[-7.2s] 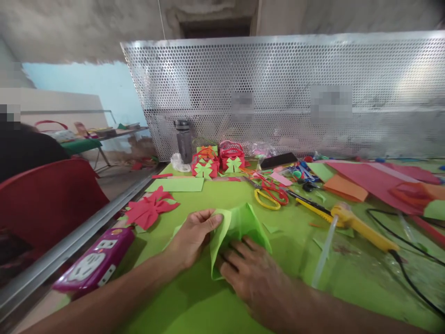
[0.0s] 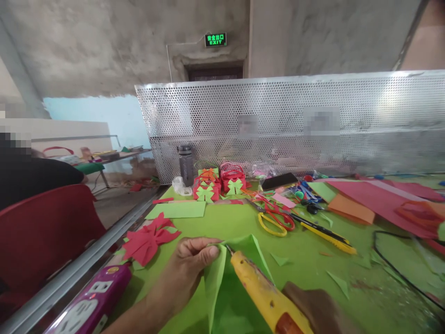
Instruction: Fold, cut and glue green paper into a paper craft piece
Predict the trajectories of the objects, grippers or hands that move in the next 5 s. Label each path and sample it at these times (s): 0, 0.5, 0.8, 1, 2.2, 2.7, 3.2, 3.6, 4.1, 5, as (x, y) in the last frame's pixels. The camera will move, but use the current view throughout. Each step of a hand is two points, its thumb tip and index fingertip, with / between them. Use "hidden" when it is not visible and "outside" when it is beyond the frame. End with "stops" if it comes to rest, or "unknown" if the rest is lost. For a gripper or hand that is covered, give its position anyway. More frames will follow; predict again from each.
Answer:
folded green paper pouch: (231, 289) (231, 293) (231, 290) (232, 294) (238, 289) (228, 280) (231, 285) (234, 291) (234, 293) (234, 296)
yellow hot glue gun: hidden hidden hidden (273, 298) (395, 278) stops
left hand: (222, 251)/(223, 246) (224, 252)/(226, 249) (222, 250)/(223, 246) (221, 246)/(221, 244) (222, 250)/(219, 237) (228, 258)/(228, 239) (232, 257)/(239, 248) (230, 257)/(237, 245) (227, 258)/(233, 243) (227, 262)/(235, 247)

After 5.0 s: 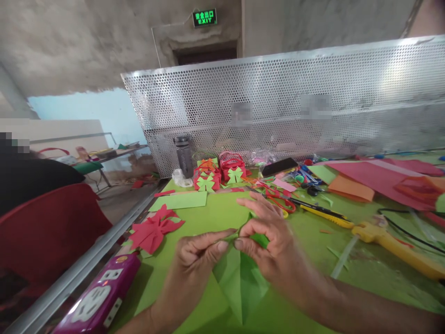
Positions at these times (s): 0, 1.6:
left hand: (230, 243)/(237, 229) (233, 241)/(236, 251)

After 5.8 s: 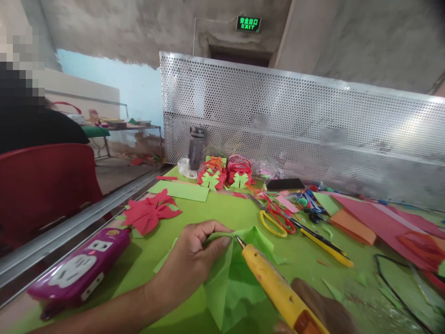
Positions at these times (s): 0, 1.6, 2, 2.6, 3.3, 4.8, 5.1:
folded green paper pouch: (235, 280) (234, 281) (236, 270) (250, 283) (269, 299) (267, 303) (267, 307)
yellow hot glue gun: hidden hidden (307, 283) (330, 273) (398, 331) (398, 331) hidden

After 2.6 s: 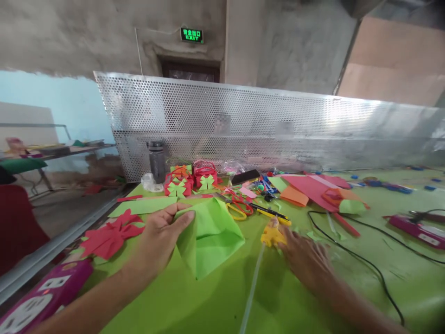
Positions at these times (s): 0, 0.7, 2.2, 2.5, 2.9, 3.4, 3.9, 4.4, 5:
folded green paper pouch: (204, 260) (216, 265) (216, 269) (216, 271) (219, 273) (220, 273) (221, 274) (222, 274) (222, 266)
yellow hot glue gun: (276, 237) (268, 224) stops
right hand: (284, 246)/(278, 232) (226, 231)/(218, 225) (218, 230)/(222, 232) (220, 230)/(223, 233) (221, 231)/(222, 237) (222, 231)/(223, 239) (221, 233)/(223, 239) (222, 235)/(224, 240) (220, 235)/(215, 226)

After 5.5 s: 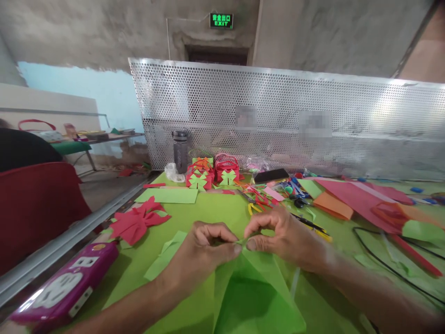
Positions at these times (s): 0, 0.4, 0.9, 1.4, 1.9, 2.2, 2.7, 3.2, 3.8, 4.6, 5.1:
folded green paper pouch: (252, 289) (258, 293) (255, 290) (252, 296) (245, 297) (246, 299) (243, 303) (240, 297) (238, 300) (237, 292) (239, 294)
left hand: (245, 249)/(237, 255) (244, 245)/(235, 249) (246, 246)/(239, 257) (239, 253)/(233, 261) (234, 259)/(229, 266) (236, 258)/(230, 265) (239, 256)/(233, 267) (237, 251)/(230, 265) (240, 244)/(220, 258) (237, 248)/(234, 255) (235, 250)/(233, 260)
right hand: (246, 243)/(247, 244) (241, 240)/(247, 247) (245, 239)/(249, 246) (247, 246)/(251, 254) (244, 254)/(250, 257) (245, 254)/(250, 258) (247, 258)/(249, 260) (247, 259)/(243, 251) (245, 257)/(264, 253) (247, 255)/(264, 250) (241, 255)/(254, 258)

